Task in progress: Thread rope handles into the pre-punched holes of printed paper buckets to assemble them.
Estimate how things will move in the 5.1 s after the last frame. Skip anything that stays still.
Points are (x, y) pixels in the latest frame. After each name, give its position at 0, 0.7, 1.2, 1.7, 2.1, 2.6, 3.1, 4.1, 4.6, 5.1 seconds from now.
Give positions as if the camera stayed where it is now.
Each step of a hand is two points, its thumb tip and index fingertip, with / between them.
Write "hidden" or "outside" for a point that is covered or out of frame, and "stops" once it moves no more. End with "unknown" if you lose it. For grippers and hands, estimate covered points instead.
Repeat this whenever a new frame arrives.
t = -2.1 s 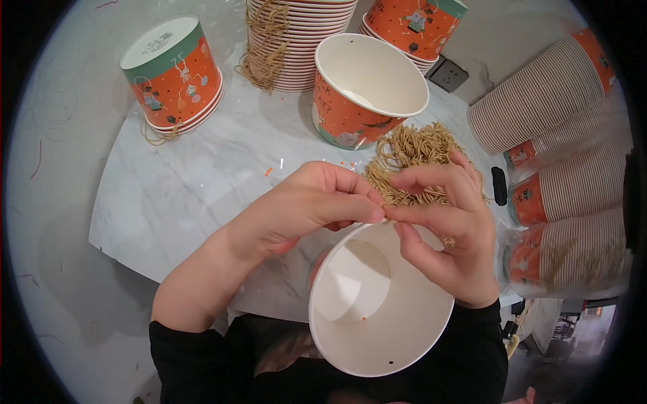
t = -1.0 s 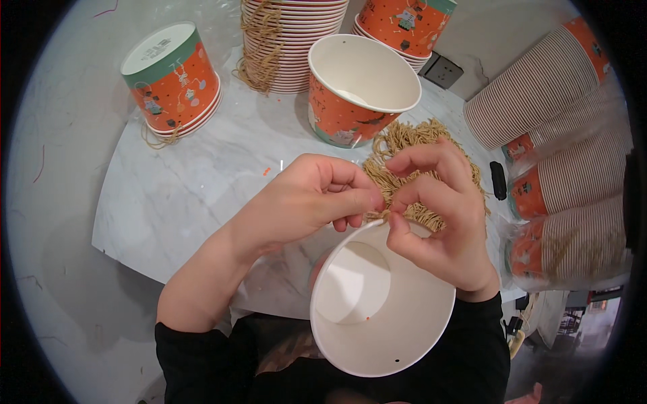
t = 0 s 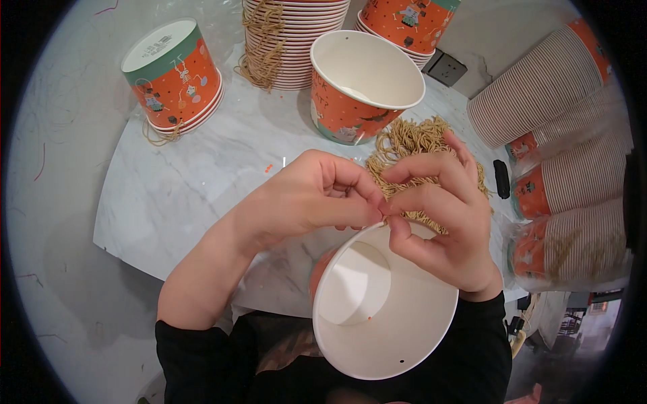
orange printed paper bucket: (384, 299) (382, 298) (379, 293) (379, 294) (380, 294) (379, 295) (369, 298) (366, 300) (367, 307) (367, 308)
tan rope handle: (386, 216) (384, 217) (378, 208) (372, 208) (370, 208) (366, 213) (380, 210) (380, 213) (384, 217) (384, 219)
left hand: (374, 216)/(381, 209) (383, 213)/(378, 215) (376, 196)/(374, 198) (366, 191)/(371, 193) (363, 195)/(366, 200) (355, 225)/(371, 208) (365, 211)/(375, 202) (377, 204)/(377, 212) (374, 228)/(382, 215) (373, 234)/(383, 219)
right hand: (403, 221)/(403, 213) (403, 229)/(409, 221) (390, 224)/(402, 214) (389, 226)/(397, 217) (390, 223)/(398, 217) (389, 224)/(399, 216) (401, 218)/(404, 205) (406, 212)/(404, 207) (411, 219)/(407, 214) (417, 224)/(410, 220)

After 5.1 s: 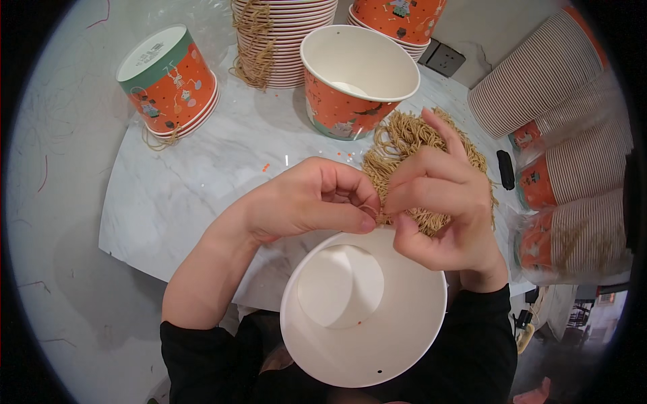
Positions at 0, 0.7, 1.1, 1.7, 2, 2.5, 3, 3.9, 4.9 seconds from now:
orange printed paper bucket: (364, 305) (361, 305) (360, 305) (361, 306) (359, 307) (359, 299) (359, 296) (358, 297) (359, 291)
tan rope handle: (379, 214) (379, 216) (379, 217) (381, 216) (377, 216) (367, 206) (359, 207) (353, 195) (345, 181)
left hand: (368, 230)/(378, 214) (366, 228)/(373, 216) (367, 229)/(374, 217) (368, 228)/(377, 218) (364, 232)/(372, 217) (363, 218)/(365, 211) (357, 192)/(361, 190) (347, 182)/(340, 180) (346, 163)/(342, 124)
right hand: (413, 219)/(405, 215) (407, 213)/(409, 213) (403, 216)/(401, 209) (408, 214)/(404, 213) (414, 208)/(409, 210) (418, 212)/(421, 200) (384, 214)/(399, 195) (364, 224)/(366, 218) (349, 184)/(342, 189)

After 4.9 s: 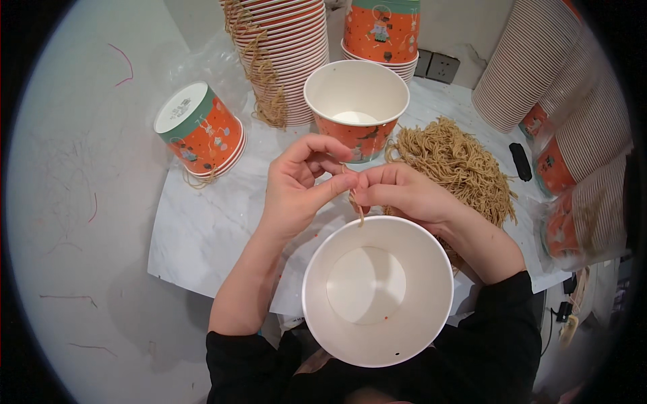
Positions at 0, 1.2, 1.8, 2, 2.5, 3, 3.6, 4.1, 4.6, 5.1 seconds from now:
orange printed paper bucket: (377, 291) (368, 288) (365, 274) (356, 246) (350, 224) (350, 224) (337, 224) (314, 247) (314, 246) (316, 265)
tan rope handle: (354, 197) (423, 165) (427, 149) (413, 130) (379, 145) (382, 332) (409, 278) (350, 269) (349, 262) (361, 220)
left hand: (352, 182)/(344, 150) (353, 210)/(348, 202) (332, 194)/(329, 186) (303, 157)/(300, 152) (362, 257)/(377, 213) (366, 326)/(370, 323) (335, 295)/(362, 267) (335, 305)/(330, 249) (345, 305)/(339, 250) (344, 280)/(346, 274)
right hand: (356, 199)/(352, 204) (542, 95)/(539, 105) (558, 93)/(556, 105) (557, 92)/(552, 108) (423, 246)/(439, 242) (396, 331)/(402, 320) (424, 284)/(425, 275) (373, 269)/(366, 269) (372, 269)/(364, 264) (378, 285)/(371, 265)

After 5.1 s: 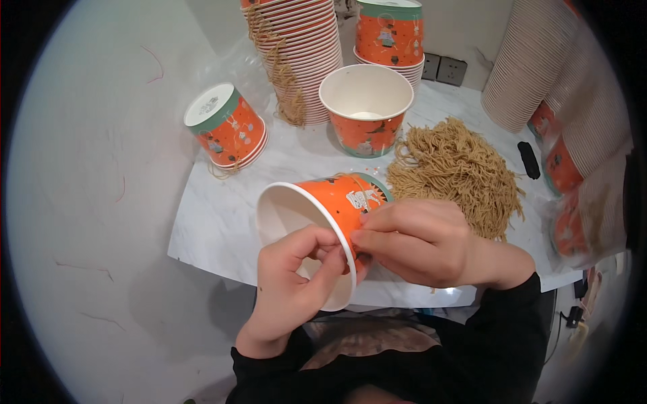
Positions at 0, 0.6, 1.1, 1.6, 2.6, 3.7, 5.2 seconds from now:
orange printed paper bucket: (321, 234) (361, 248) (400, 254) (400, 251) (387, 233) stops
tan rope handle: (362, 197) (385, 181) (379, 180) (374, 180) (379, 158) stops
left hand: (346, 252)/(349, 248) (360, 192)/(356, 183) (367, 178)/(366, 180) (366, 183)/(367, 169) (368, 157)/(369, 147) (371, 154)/(375, 153) (371, 156)/(375, 153)
right hand: (377, 258)/(369, 235) (405, 189)/(393, 183) (397, 185)/(391, 177) (395, 185)/(393, 181) (389, 158)/(385, 154) (384, 174)/(392, 156) (389, 169)/(391, 157)

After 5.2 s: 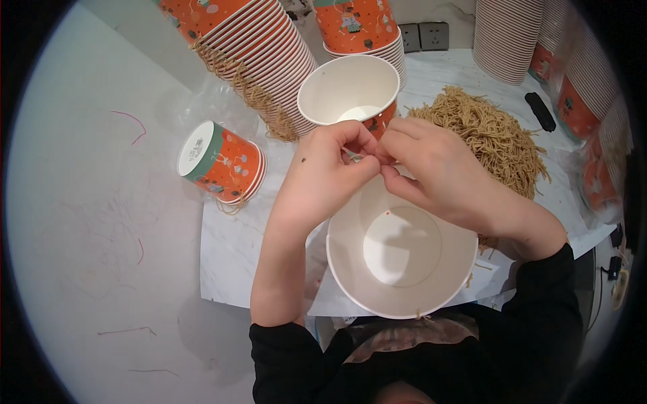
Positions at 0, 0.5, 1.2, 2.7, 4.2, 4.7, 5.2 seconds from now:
orange printed paper bucket: (401, 242) (409, 248) (399, 227) stops
tan rope handle: (379, 164) (377, 174) (383, 147) (381, 149) (380, 151) (376, 151) (374, 155)
left hand: (370, 160)/(374, 155) (369, 171)/(373, 169) (378, 144)/(374, 139) (365, 154)/(370, 152) (372, 153)/(366, 154) (362, 142)/(365, 142) (368, 146)/(368, 150)
right hand: (391, 172)/(391, 158) (391, 176)/(393, 164) (388, 145)/(391, 145) (391, 151)/(393, 148) (389, 152)/(389, 145) (389, 152)/(388, 146) (389, 158)/(388, 150)

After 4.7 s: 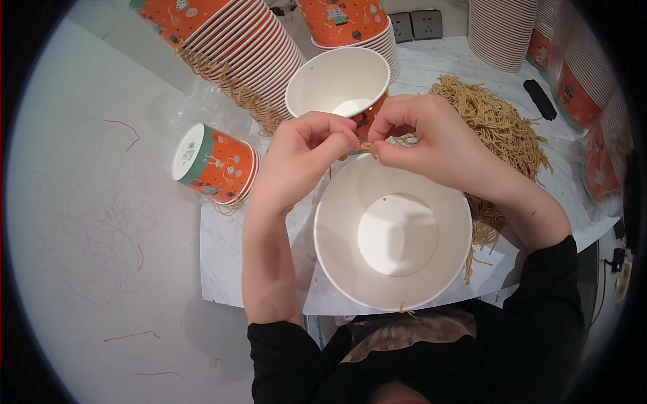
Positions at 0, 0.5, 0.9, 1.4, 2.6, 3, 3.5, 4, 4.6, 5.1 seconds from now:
orange printed paper bucket: (393, 230) (393, 230) (393, 230) (394, 231) (395, 236) (395, 238) (397, 241) (397, 246) stops
tan rope handle: (367, 147) (365, 151) (362, 153) (366, 154) (354, 162) (361, 165) (357, 169) (344, 174) (353, 163) (358, 156)
left hand: (352, 138)/(355, 138) (358, 143)/(359, 146) (355, 143)/(354, 149) (359, 153)/(353, 142) (337, 163)/(339, 159) (348, 166)/(346, 162) (343, 175)/(335, 179) (328, 177)/(325, 177) (331, 154)/(332, 154) (344, 157)/(343, 145)
right hand: (380, 149)/(379, 142) (380, 155)/(380, 146) (378, 160)/(381, 152) (378, 156)/(376, 148) (380, 161)/(380, 152) (382, 162)/(382, 154) (386, 167)/(384, 158) (378, 173)/(373, 167) (383, 174)/(378, 166) (367, 162)/(367, 162)

